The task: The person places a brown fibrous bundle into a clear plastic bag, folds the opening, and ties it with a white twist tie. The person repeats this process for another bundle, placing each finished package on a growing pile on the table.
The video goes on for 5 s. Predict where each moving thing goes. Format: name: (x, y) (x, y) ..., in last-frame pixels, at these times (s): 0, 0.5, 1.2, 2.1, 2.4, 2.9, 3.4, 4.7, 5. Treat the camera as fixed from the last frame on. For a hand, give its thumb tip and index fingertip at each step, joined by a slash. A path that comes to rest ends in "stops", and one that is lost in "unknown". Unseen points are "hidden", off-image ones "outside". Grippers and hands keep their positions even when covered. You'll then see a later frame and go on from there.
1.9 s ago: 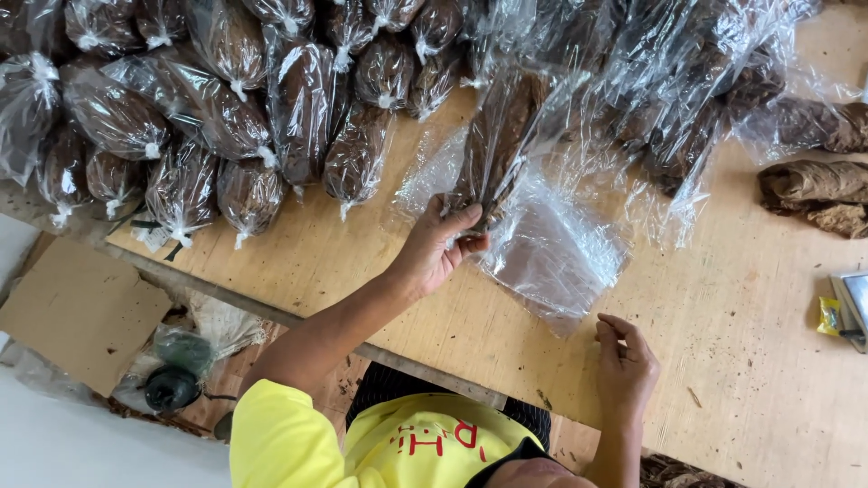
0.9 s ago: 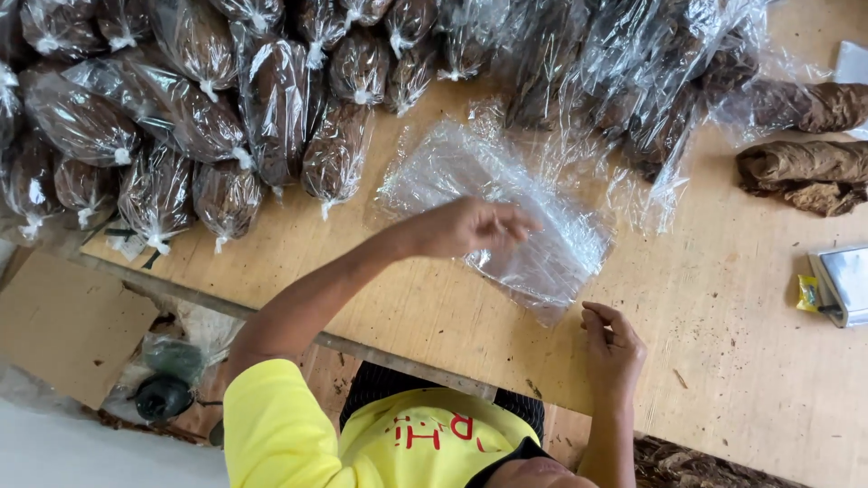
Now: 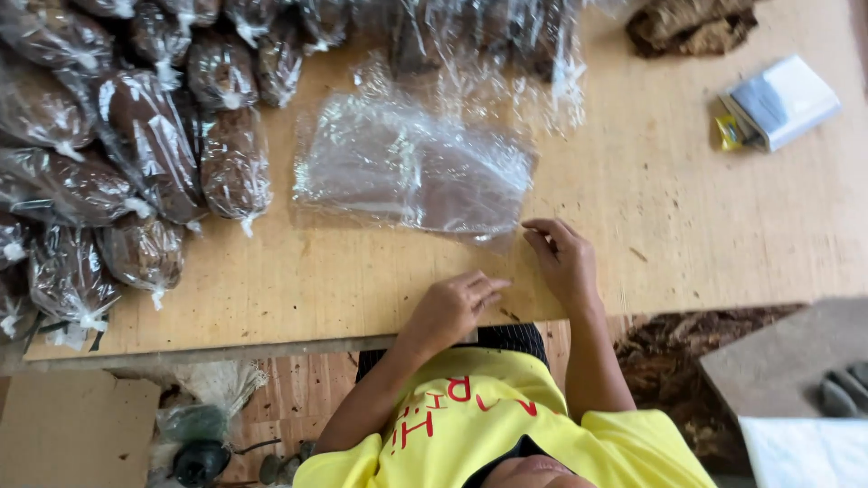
left hand: (500, 299)/(505, 286) (498, 293)/(509, 284) (524, 341)/(521, 331) (518, 325)/(521, 316) (519, 315)/(529, 314) (435, 276)/(424, 309) (428, 272)/(418, 307) (467, 280)/(453, 310) (485, 287)/(474, 308)
right hand: (526, 233)/(524, 223) (509, 253)/(512, 242) (514, 249)/(513, 239) (506, 248)/(506, 240) (538, 253)/(526, 251) (487, 281)/(488, 319) (470, 273)/(478, 304) (469, 272)/(464, 278) (483, 269)/(475, 273)

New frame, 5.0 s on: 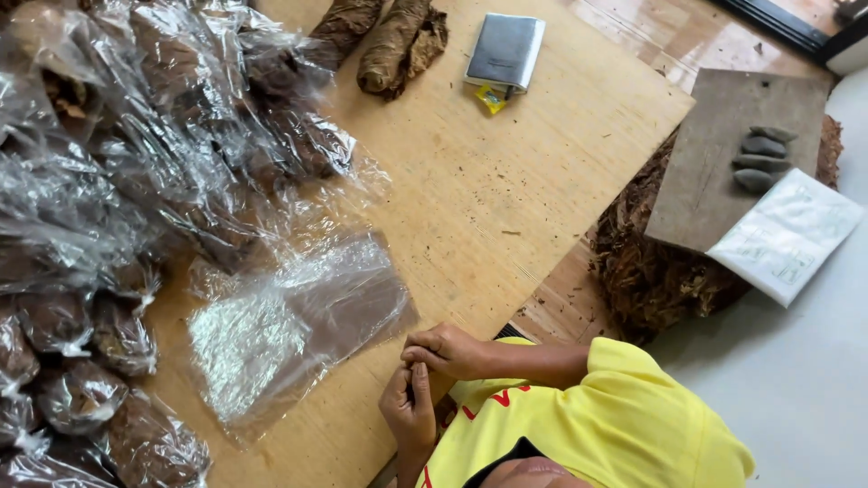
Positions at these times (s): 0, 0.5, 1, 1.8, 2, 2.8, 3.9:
rolled brown leaf bundle: (400, 45) (400, 45) (400, 45) (382, 103) (397, 119) (432, 179) (432, 179)
left hand: (419, 367)/(426, 388) (430, 366)/(426, 365) (440, 367)/(438, 369) (433, 368)/(430, 367) (429, 368)/(427, 368) (320, 310)/(311, 314) (363, 335)/(365, 330)
right hand: (405, 356)/(406, 360) (433, 232)/(428, 232) (409, 135)/(395, 97) (395, 106)/(382, 80) (412, 123)/(413, 117) (398, 285)/(394, 262) (401, 231)/(379, 267)

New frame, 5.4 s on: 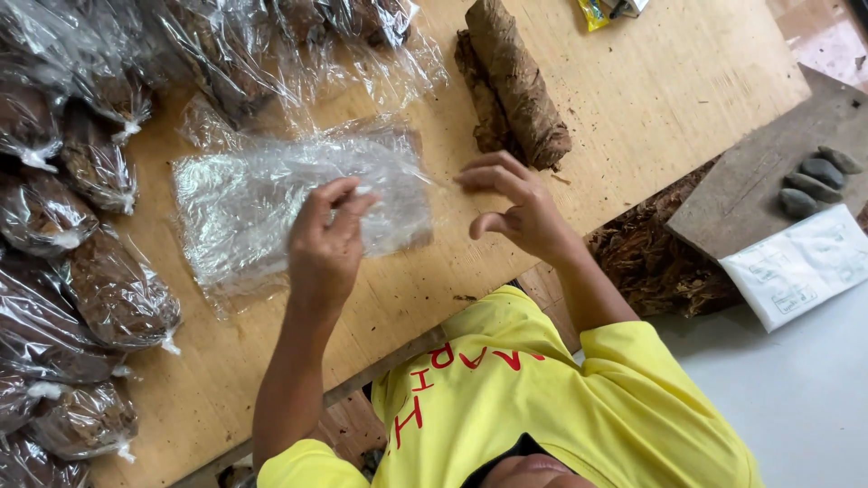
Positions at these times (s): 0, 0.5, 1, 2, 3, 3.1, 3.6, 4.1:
rolled brown leaf bundle: (513, 84) (513, 59) (532, 71) (465, 204) (440, 239) (433, 239) (455, 209) (432, 230)
clear plastic bag: (305, 201) (309, 208) (320, 207) (289, 214) (275, 214) (278, 205) (221, 154) (245, 188)
left hand: (359, 201)/(374, 201) (393, 204)/(405, 170) (419, 188)/(425, 149) (387, 202)/(391, 138) (364, 220)/(393, 176) (376, 229)/(409, 187) (371, 225)/(396, 175) (331, 219)/(350, 168)
right hand: (470, 241)/(459, 180) (535, 121)/(521, 89) (538, 103)/(518, 100) (498, 231)/(486, 219) (468, 257)/(455, 245) (469, 255)/(455, 247) (477, 208)/(465, 193) (457, 239)/(448, 219)

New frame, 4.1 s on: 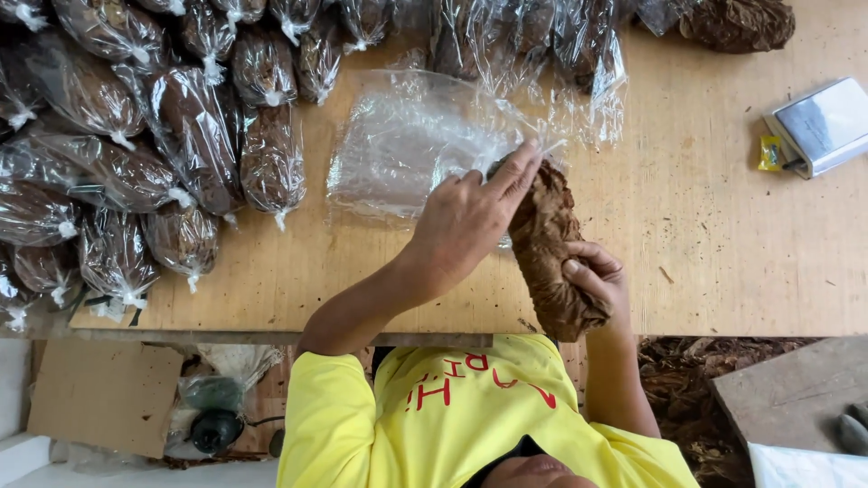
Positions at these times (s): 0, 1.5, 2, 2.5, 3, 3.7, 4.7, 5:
rolled brown leaf bundle: (549, 247) (539, 214) (539, 210) (549, 210) (538, 213) (544, 231) (491, 216) (470, 201)
clear plastic bag: (461, 125) (503, 101) (539, 111) (546, 131) (540, 167) (552, 186) (489, 181) (466, 166)
left hand: (492, 188)/(538, 157) (515, 230)/(561, 215) (520, 254)/(573, 241) (514, 269)/(590, 266) (526, 287)/(596, 279) (538, 182)/(457, 73) (495, 184)/(481, 169) (466, 165)/(453, 148)
right hand: (560, 268)/(560, 248) (547, 238)/(551, 224) (561, 239)/(561, 214) (574, 250)/(571, 215) (537, 266)/(545, 232) (542, 278)/(563, 224) (508, 265)/(499, 235) (500, 271)/(494, 229)

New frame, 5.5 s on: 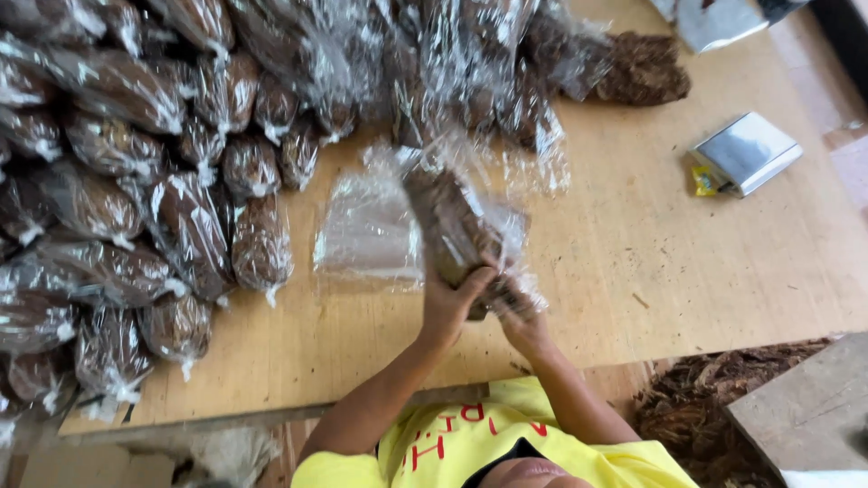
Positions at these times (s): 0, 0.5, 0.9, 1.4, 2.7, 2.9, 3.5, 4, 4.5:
rolled brown leaf bundle: (458, 237) (466, 240) (443, 261) (450, 261) (425, 253) (428, 251) (430, 247) (411, 239) (364, 231)
clear plastic bag: (458, 224) (471, 236) (454, 262) (464, 264) (452, 255) (455, 253) (452, 250) (433, 239) (397, 233)
left hand: (509, 269)/(462, 228) (453, 256)/(408, 204) (452, 249)/(414, 224) (468, 258)/(454, 244) (458, 259)/(452, 248) (473, 276)/(460, 253) (456, 254)/(452, 244) (430, 241)/(434, 231) (374, 226)/(378, 217)
right hand: (482, 299)/(480, 285) (485, 301)/(494, 260) (494, 308)/(486, 269) (501, 287)/(492, 263) (506, 266)/(520, 239) (517, 260)/(526, 234) (495, 260)/(504, 245) (481, 261)/(483, 282) (500, 251)/(500, 252)

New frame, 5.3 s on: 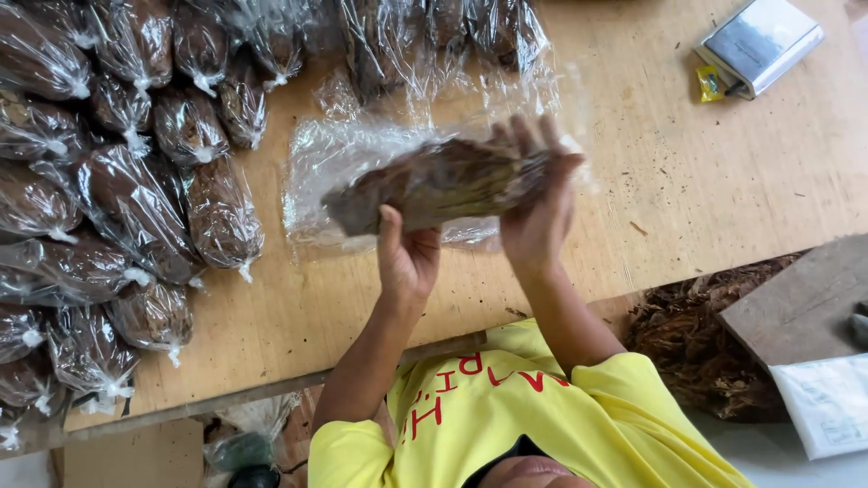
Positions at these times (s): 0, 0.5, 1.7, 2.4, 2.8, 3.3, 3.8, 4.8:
rolled brown leaf bundle: (437, 186) (535, 254) (479, 334) (485, 350) (490, 316) (464, 320) (471, 343) (472, 339)
clear plastic bag: (454, 180) (546, 237) (475, 320) (485, 336) (482, 294) (463, 303) (473, 325) (475, 323)
left hand: (383, 206)/(396, 184) (437, 307)/(457, 183) (511, 280)/(518, 262) (524, 296)/(530, 305) (496, 236)/(501, 244) (467, 216)/(467, 238) (512, 263)/(503, 293) (515, 275)/(522, 305)
right hand: (585, 161)/(546, 114) (607, 165)/(592, 176) (449, 232)/(445, 246) (451, 248)/(450, 242) (481, 222)/(483, 190) (453, 234)/(466, 167) (479, 224)/(481, 212) (457, 236)/(459, 225)

